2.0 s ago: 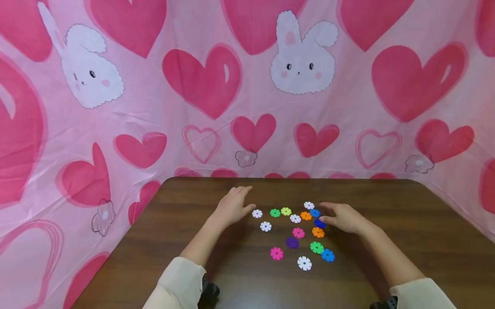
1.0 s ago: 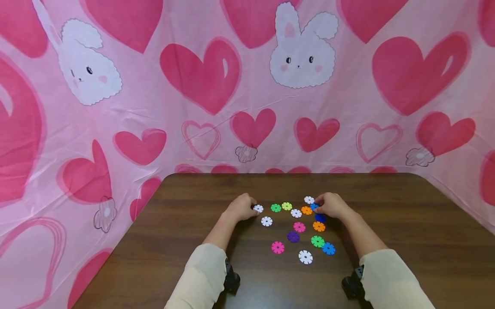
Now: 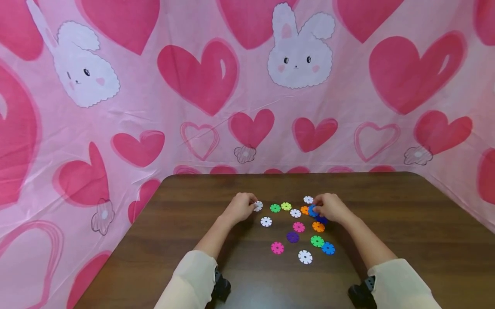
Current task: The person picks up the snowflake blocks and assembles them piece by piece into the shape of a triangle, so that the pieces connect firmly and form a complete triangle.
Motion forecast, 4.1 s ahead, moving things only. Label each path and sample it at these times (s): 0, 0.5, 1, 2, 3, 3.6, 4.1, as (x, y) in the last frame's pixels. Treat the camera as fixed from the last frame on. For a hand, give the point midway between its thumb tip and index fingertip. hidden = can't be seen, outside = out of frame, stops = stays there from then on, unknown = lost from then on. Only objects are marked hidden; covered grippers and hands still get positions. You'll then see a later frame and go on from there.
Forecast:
white snowflake block: (258, 206) (269, 211) (276, 214) (276, 214) (276, 213) (276, 213) (271, 209)
light blue snowflake block: (313, 210) (298, 212) (289, 215) (287, 216) (285, 216) (286, 216) (280, 211)
left hand: (257, 206) (268, 213) (275, 217) (278, 217) (277, 217) (288, 217) (283, 214)
right hand: (314, 211) (301, 213) (292, 217) (290, 218) (288, 217) (288, 216) (302, 217)

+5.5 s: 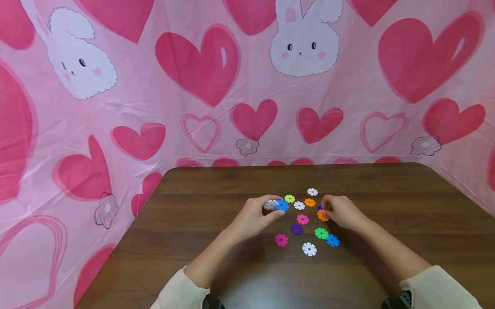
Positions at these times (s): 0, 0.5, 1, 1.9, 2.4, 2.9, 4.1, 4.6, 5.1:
white snowflake block: (271, 205) (271, 204) (272, 203) (271, 204) (270, 206) (268, 203) (265, 201) (265, 201) (262, 196)
light blue snowflake block: (282, 206) (281, 204) (282, 204) (281, 205) (280, 208) (278, 205) (276, 201) (276, 200) (273, 195)
orange snowflake block: (323, 215) (312, 198) (298, 202) (292, 204) (291, 207) (290, 205) (287, 199) (287, 198) (283, 193)
left hand: (285, 209) (284, 208) (284, 206) (284, 208) (282, 210) (281, 208) (281, 204) (283, 204) (277, 197)
right hand: (325, 214) (318, 199) (306, 203) (297, 206) (295, 209) (294, 207) (291, 202) (290, 202) (290, 197)

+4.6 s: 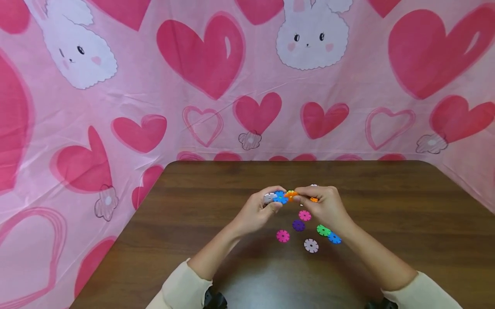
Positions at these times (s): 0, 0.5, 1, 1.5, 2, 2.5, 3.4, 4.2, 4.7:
white snowflake block: (269, 198) (265, 192) (265, 194) (263, 195) stops
light blue snowflake block: (280, 197) (277, 192) (277, 194) (273, 195) stops
orange snowflake block: (291, 195) (288, 190) (288, 193) (285, 195) stops
dark blue snowflake block: hidden hidden hidden (326, 207) (326, 207) (326, 206) (328, 204) (312, 198) (301, 201)
left hand: (287, 201) (281, 194) (285, 194) (284, 196) stops
right hand: (294, 199) (294, 194) (294, 200) (309, 199) (328, 204) (328, 209) (331, 205) (316, 199) (302, 203)

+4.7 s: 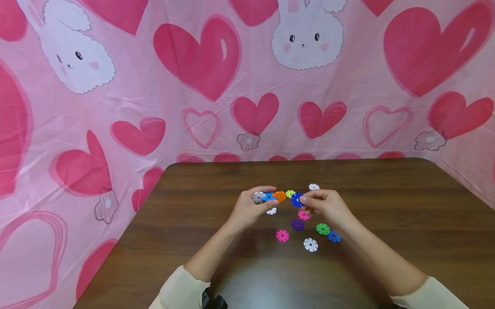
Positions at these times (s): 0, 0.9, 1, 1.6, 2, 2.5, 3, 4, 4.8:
dark blue snowflake block: (298, 200) (293, 203) (294, 205) (293, 205) (292, 206) (292, 207) (291, 205) (288, 209) (283, 205)
left hand: (278, 198) (280, 202) (281, 204) (282, 206) (282, 207) (282, 208) (280, 204) (285, 207) (281, 207)
right hand: (300, 202) (295, 205) (295, 206) (295, 208) (294, 208) (292, 208) (294, 206) (292, 210) (320, 218)

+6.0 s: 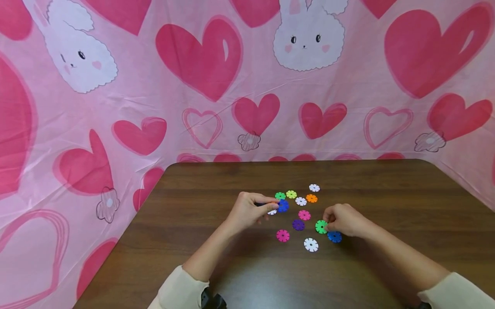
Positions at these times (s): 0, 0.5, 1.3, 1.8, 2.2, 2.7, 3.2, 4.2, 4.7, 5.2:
white snowflake block: hidden hidden hidden hidden hidden hidden hidden (274, 168) (276, 166) (288, 165)
light blue snowflake block: hidden hidden hidden hidden hidden hidden hidden (279, 178) (279, 177) (289, 176)
orange snowflake block: hidden hidden (275, 205) hidden hidden hidden hidden (284, 186) (281, 186) (288, 186)
dark blue snowflake block: (283, 206) (283, 207) (286, 208) (287, 210) (286, 211) (286, 208) (285, 211) (288, 195) (283, 196) (288, 197)
green snowflake block: (321, 227) (314, 204) (299, 205) (299, 207) (297, 209) (296, 205) (294, 209) (291, 199) (285, 205) (288, 206)
left hand: (279, 206) (280, 207) (283, 209) (284, 211) (284, 211) (283, 209) (283, 212) (292, 202) (289, 202) (290, 207)
right hand: (327, 230) (320, 208) (305, 208) (303, 210) (301, 214) (299, 211) (298, 211) (298, 203) (292, 207) (292, 206)

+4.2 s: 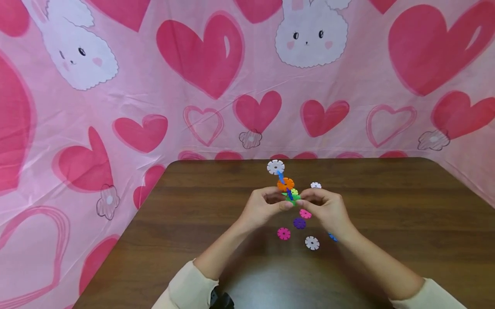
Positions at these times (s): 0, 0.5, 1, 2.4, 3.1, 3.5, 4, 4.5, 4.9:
white snowflake block: (275, 167) (278, 164) (290, 163) (265, 156) (267, 156) (270, 159) (273, 165) (280, 176) (285, 183)
light blue snowflake block: (281, 177) (281, 175) (291, 175) (269, 166) (271, 166) (273, 170) (276, 175) (283, 185) (286, 191)
orange snowflake block: (285, 185) (282, 185) (290, 185) (272, 176) (274, 175) (277, 179) (279, 184) (283, 191) (286, 197)
dark blue snowflake block: (289, 194) (284, 195) (290, 196) (275, 186) (277, 186) (279, 189) (282, 194) (284, 200) (286, 206)
green snowflake block: (292, 198) (286, 203) (289, 205) (277, 196) (279, 196) (282, 199) (283, 201) (284, 204) (286, 209)
light blue snowflake block: (333, 237) hidden hidden (336, 234) (325, 223) (310, 209) (299, 202) (297, 206) (297, 209)
left hand: (294, 200) (290, 201) (291, 206) (280, 200) (282, 201) (285, 205) (285, 207) (286, 210) (288, 214)
right hand: (299, 202) (293, 206) (293, 204) (338, 240) (329, 225) (316, 210) (303, 206) (303, 208) (302, 212)

